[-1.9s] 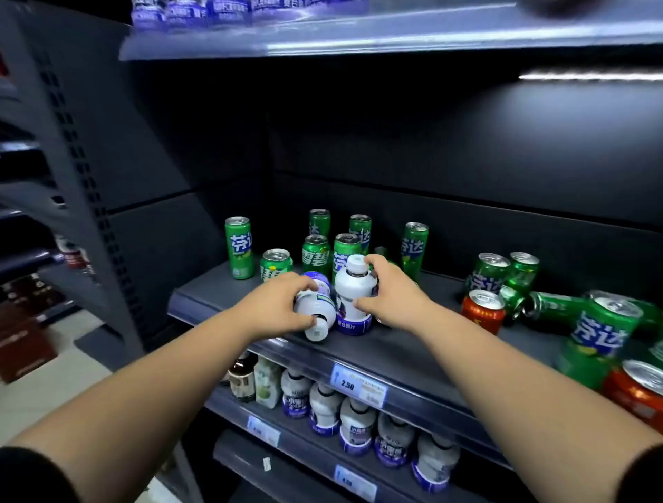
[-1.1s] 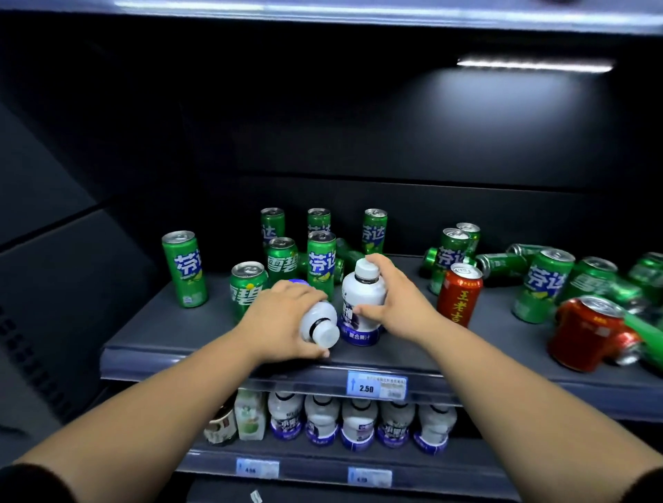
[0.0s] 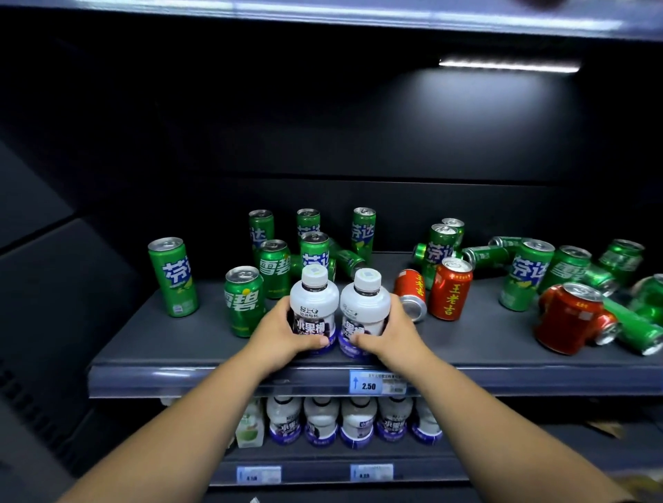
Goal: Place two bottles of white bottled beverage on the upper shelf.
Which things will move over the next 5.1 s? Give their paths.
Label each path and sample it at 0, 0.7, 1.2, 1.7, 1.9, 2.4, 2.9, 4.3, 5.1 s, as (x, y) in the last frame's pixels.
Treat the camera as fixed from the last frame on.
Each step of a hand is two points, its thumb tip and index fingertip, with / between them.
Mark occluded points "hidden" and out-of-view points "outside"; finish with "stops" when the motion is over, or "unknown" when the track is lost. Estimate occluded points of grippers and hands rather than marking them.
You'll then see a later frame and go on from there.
white juice bottle with purple label: (314, 309) (313, 290) (308, 102) outside outside outside outside outside outside
white juice bottle with purple label: (365, 313) (368, 285) (425, 97) outside outside outside outside outside outside
left hand: (330, 345)/(308, 300) (323, 323)/(310, 287) (334, 149)/(312, 106) outside outside outside outside outside outside
right hand: (352, 337)/(371, 296) (354, 306)/(372, 271) (395, 133)/(415, 87) outside outside outside outside outside outside

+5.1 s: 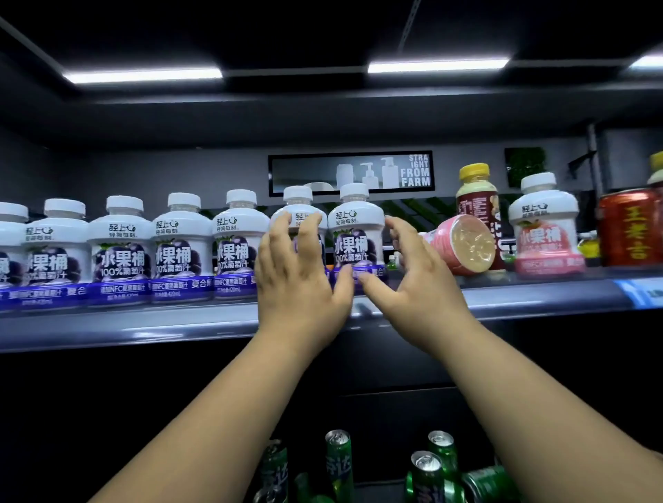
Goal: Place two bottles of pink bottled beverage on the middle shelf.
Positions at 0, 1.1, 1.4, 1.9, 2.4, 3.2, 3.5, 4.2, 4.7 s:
pink peach juice bottle: (460, 246) (466, 243) (441, 240) (436, 242) (457, 232) (437, 226) (459, 217) (458, 230) (470, 228)
pink peach juice bottle: (545, 225) (545, 225) (545, 225) (535, 229) (527, 228) (564, 197) (546, 213) (526, 214) (526, 214)
left hand: (345, 268)/(310, 220) (491, 271)/(463, 200) (474, 261)/(438, 195) (462, 265)/(447, 205) (479, 267)/(465, 217) (463, 265)/(436, 220) (507, 275)/(455, 232) (464, 272)/(457, 220) (512, 242)/(452, 202)
right hand: (361, 274)/(381, 217) (510, 252)/(517, 205) (514, 232)/(522, 200) (532, 243)/(580, 177) (528, 243)/(574, 187) (567, 217)/(644, 153) (565, 229)/(602, 163) (546, 237)/(585, 171) (546, 237)/(587, 172)

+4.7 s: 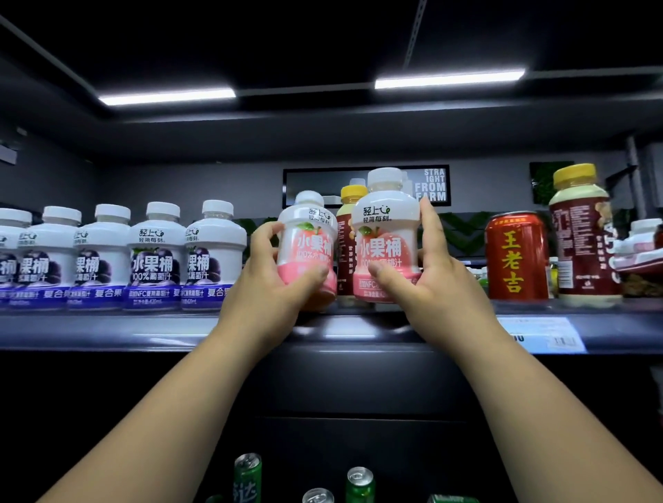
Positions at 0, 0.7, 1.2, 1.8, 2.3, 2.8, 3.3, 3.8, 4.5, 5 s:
pink peach juice bottle: (308, 250) (289, 240) outside hidden hidden hidden outside outside outside outside
pink peach juice bottle: (385, 236) (401, 231) (361, 502) hidden hidden hidden outside outside outside outside
left hand: (327, 268)/(288, 222) (313, 297)/(246, 214) outside/(151, 409) unknown
right hand: (373, 263)/(429, 192) (390, 293)/(438, 206) outside/(430, 455) unknown

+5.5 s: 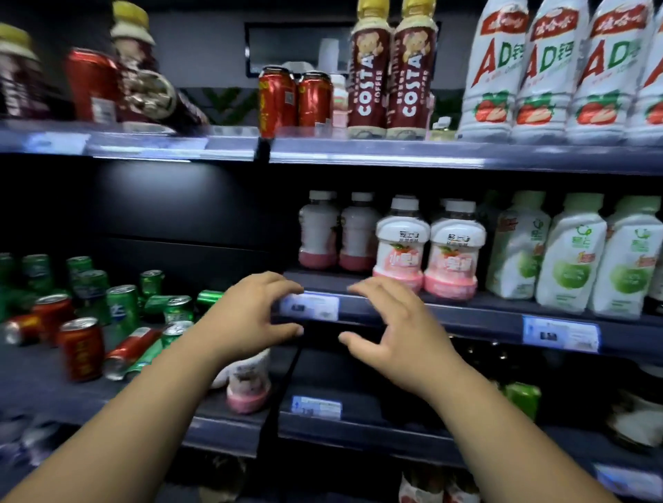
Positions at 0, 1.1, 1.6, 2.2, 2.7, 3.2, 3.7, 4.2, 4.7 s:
pink peach juice bottle: (221, 375) (221, 375) (220, 359) (199, 364) (206, 364) (205, 362) (148, 307) (208, 235) (285, 235)
pink peach juice bottle: (249, 381) (249, 381) (252, 371) (250, 374) (254, 375) (251, 371) (196, 315) (252, 242) (332, 239)
left hand: (301, 331)/(299, 295) (175, 415)/(185, 382) (202, 393)/(190, 376) (193, 344)/(198, 327) (199, 395)/(192, 351) (202, 381)/(192, 347) (138, 329)/(133, 290) (201, 256)/(194, 220) (290, 245)/(272, 224)
right hand: (343, 335)/(350, 291) (226, 405)/(254, 358) (228, 382)/(256, 335) (221, 384)/(253, 338) (229, 393)/(258, 348) (230, 392)/(251, 355) (157, 329)/(207, 307) (216, 259)/(266, 232) (309, 243)/(353, 235)

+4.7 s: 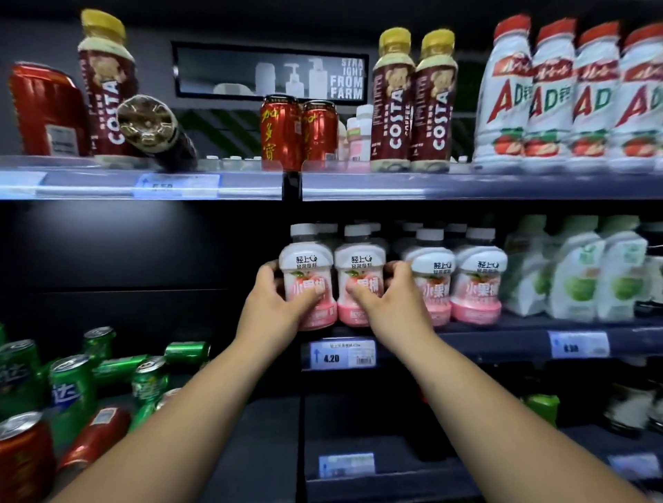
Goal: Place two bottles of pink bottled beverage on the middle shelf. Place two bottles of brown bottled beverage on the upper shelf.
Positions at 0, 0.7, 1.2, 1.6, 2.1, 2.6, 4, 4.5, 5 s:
pink peach juice bottle: (307, 277) (325, 280) stops
pink peach juice bottle: (359, 276) (377, 281) stops
brown Costa coffee bottle with yellow cap: hidden hidden hidden hidden outside outside outside outside (30, 107)
left hand: (323, 290)/(290, 265) (341, 297)/(311, 263) (394, 307)/(380, 259) (392, 304)/(378, 260) (365, 367)/(360, 318) outside/(165, 457) outside outside outside
right hand: (341, 284)/(380, 270) (439, 302)/(443, 279) (457, 305)/(494, 262) (458, 305)/(491, 263) (442, 328)/(465, 284) (207, 487)/(217, 420) outside outside (55, 128)/(68, 55)

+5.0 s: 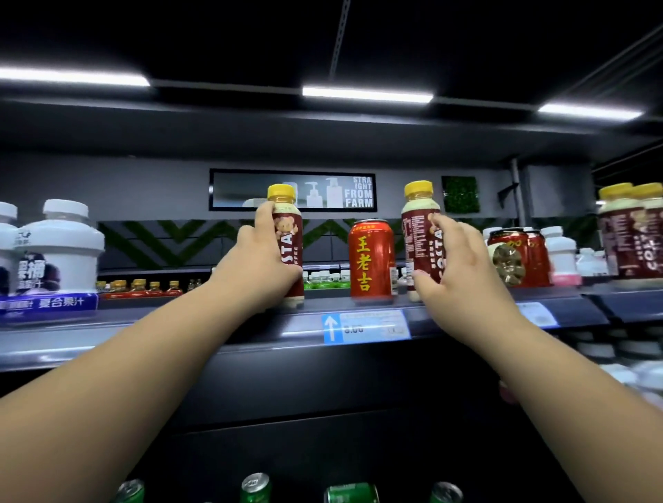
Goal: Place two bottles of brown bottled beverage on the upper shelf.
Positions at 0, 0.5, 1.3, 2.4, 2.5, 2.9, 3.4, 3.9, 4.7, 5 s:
brown Costa coffee bottle with yellow cap: (283, 244) (312, 240) (383, 216) (625, 222) (605, 216) (600, 235) (621, 232) stops
brown Costa coffee bottle with yellow cap: (423, 241) (419, 240) (464, 226) outside outside outside (658, 222) (589, 225) (546, 231) (539, 228)
brown Costa coffee bottle with yellow cap: (506, 263) (506, 263) (506, 263) (506, 263) (506, 263) (506, 263) (549, 268) (544, 266) (570, 225) (572, 233)
left hand: (302, 269)/(274, 202) (342, 265)/(304, 200) (427, 248)/(386, 164) outside/(633, 192) (656, 238)/(610, 190) (639, 257)/(596, 210) (556, 240)/(490, 240) (527, 242)/(481, 225) (531, 279)/(508, 215) (552, 271)/(521, 230)
right hand: (416, 271)/(437, 215) (415, 271)/(445, 214) (457, 261)/(498, 191) outside outside outside outside (610, 258)/(643, 200) (555, 257)/(576, 205) (550, 261)/(579, 205)

